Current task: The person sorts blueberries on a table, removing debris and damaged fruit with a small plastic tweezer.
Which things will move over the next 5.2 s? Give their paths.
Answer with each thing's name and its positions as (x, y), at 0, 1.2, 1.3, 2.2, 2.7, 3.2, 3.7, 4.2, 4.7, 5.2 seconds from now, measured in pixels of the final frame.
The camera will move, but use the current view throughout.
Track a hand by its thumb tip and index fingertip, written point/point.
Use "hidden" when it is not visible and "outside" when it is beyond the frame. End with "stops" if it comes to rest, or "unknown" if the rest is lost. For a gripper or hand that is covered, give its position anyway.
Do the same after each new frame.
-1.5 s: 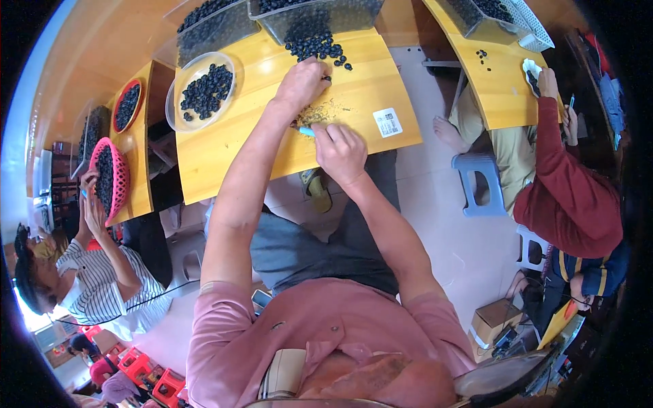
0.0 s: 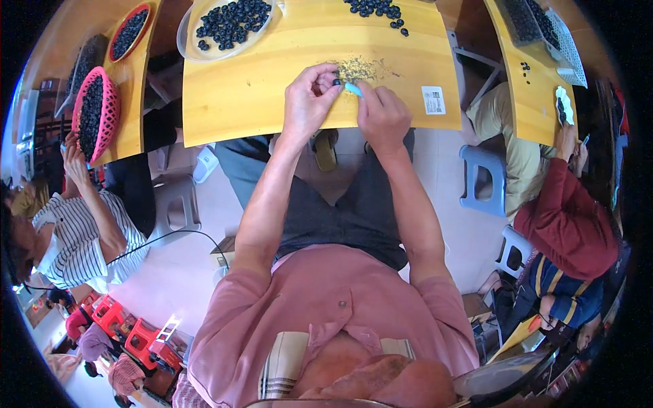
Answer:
dark blueberry: (337, 82) (311, 68) (299, 60) hidden hidden hidden hidden hidden hidden hidden
dark blueberry: hidden hidden hidden hidden (320, 27) (333, 77) (339, 81) (338, 81) (336, 83) (269, 50)
left hand: (340, 86)/(336, 69) (314, 72)/(312, 63) (300, 63)/(299, 56) (394, 37)/(391, 32) (326, 31)/(324, 24) (335, 81)/(332, 67) (339, 85)/(337, 68) (339, 84)/(332, 67) (338, 86)/(332, 71) (271, 53)/(268, 45)

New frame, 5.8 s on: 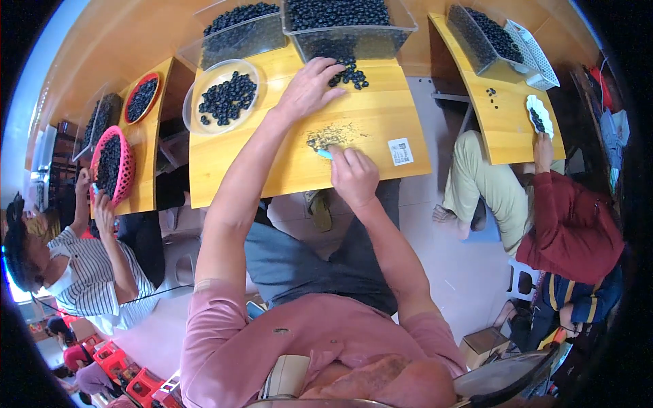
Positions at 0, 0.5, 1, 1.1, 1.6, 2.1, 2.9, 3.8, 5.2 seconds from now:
loose pile of blueberries: (340, 72) (330, 73) (309, 89) (309, 90) (314, 91) (317, 91) (301, 88) (300, 95) (300, 104)
left hand: (338, 87)/(338, 65) (354, 87)/(354, 72) (317, 79)/(313, 66) (319, 82)/(314, 72) (304, 71)/(295, 67) (311, 74)/(304, 72) (367, 90)/(368, 80) (333, 104)/(330, 96) (302, 129)/(298, 120)

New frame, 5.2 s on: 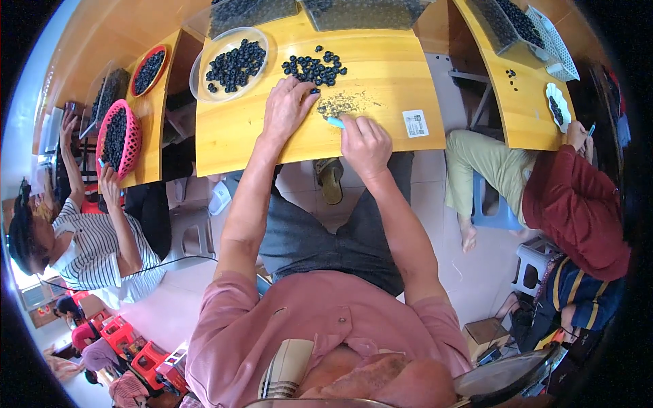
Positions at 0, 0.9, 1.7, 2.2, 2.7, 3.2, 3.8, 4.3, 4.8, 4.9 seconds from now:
dark blueberry: (314, 91) (322, 112) (327, 117) (328, 117) (329, 119) (326, 118) (326, 119) (330, 119) (310, 112) (285, 100)
left hand: (316, 96)/(312, 86) (325, 115)/(321, 106) (330, 120)/(325, 112) (331, 122)/(323, 104) (332, 124)/(323, 105) (329, 121)/(317, 109) (330, 123)/(319, 111) (332, 124)/(322, 113) (310, 116)/(307, 109) (284, 102)/(281, 95)

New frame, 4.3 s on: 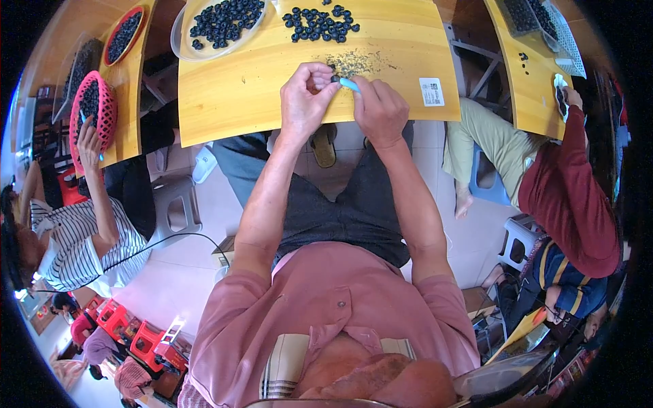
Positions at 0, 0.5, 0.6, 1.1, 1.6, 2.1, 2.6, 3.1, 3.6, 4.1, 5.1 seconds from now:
dark blueberry: (335, 79) (313, 70) (284, 55) hidden hidden hidden hidden hidden hidden hidden hidden
dark blueberry: hidden hidden hidden (292, 35) (300, 57) (329, 77) (334, 79) (326, 75) hidden hidden hidden
dark blueberry: hidden hidden hidden hidden hidden hidden hidden hidden hidden (301, 37) (329, 73)
left hand: (337, 84)/(327, 71) (314, 74)/(310, 66) (284, 58)/(281, 50) (293, 39)/(290, 31) (303, 61)/(298, 53) (332, 81)/(325, 66) (334, 83)/(328, 69) (327, 80)/(318, 70) (228, 23)/(224, 14) (306, 42)/(296, 34) (332, 78)/(327, 61)

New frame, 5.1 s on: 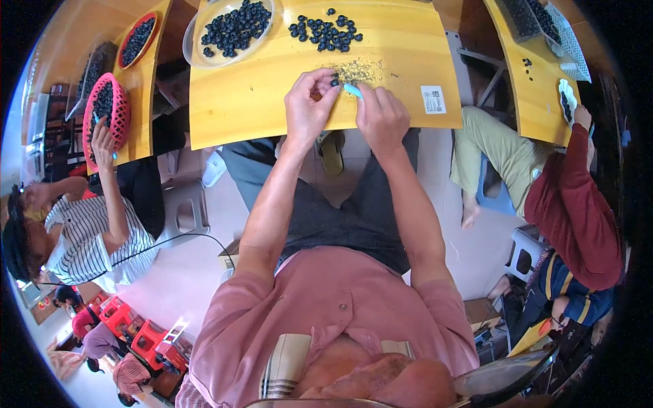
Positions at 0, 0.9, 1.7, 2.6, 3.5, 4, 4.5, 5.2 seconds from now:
dark blueberry: (335, 83) (339, 86) (272, 56) hidden hidden hidden hidden hidden
dark blueberry: hidden hidden hidden (301, 48) (336, 87) stops
left hand: (338, 87)/(332, 71) (339, 91)/(333, 75) (275, 60)/(272, 52) (306, 52)/(296, 46) (337, 92)/(332, 74) stops

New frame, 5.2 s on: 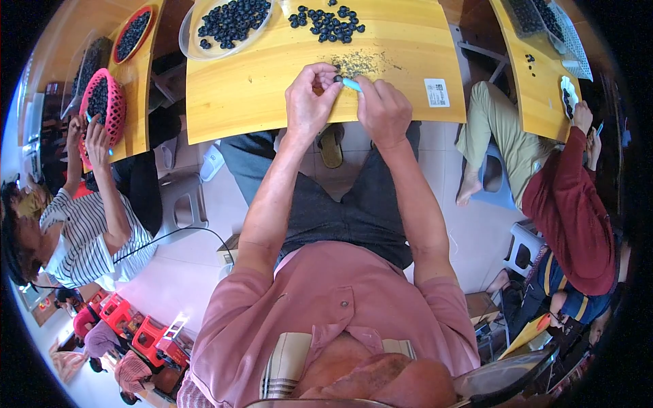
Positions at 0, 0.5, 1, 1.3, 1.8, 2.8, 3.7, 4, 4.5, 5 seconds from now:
dark blueberry: (338, 79) (273, 51) hidden hidden hidden hidden hidden hidden hidden hidden
dark blueberry: hidden hidden hidden (289, 26) (303, 62) (338, 79) (330, 75) (303, 60) hidden hidden
dark blueberry: hidden hidden hidden hidden hidden hidden hidden hidden (295, 16) (293, 34)
left hand: (340, 83)/(331, 69) (274, 54)/(270, 46) (299, 27)/(290, 16) (297, 30)/(286, 27) (304, 66)/(304, 57) (339, 84)/(333, 64) (331, 80)/(326, 65) (299, 63)/(297, 54) (291, 19)/(289, 12) (298, 37)/(291, 33)

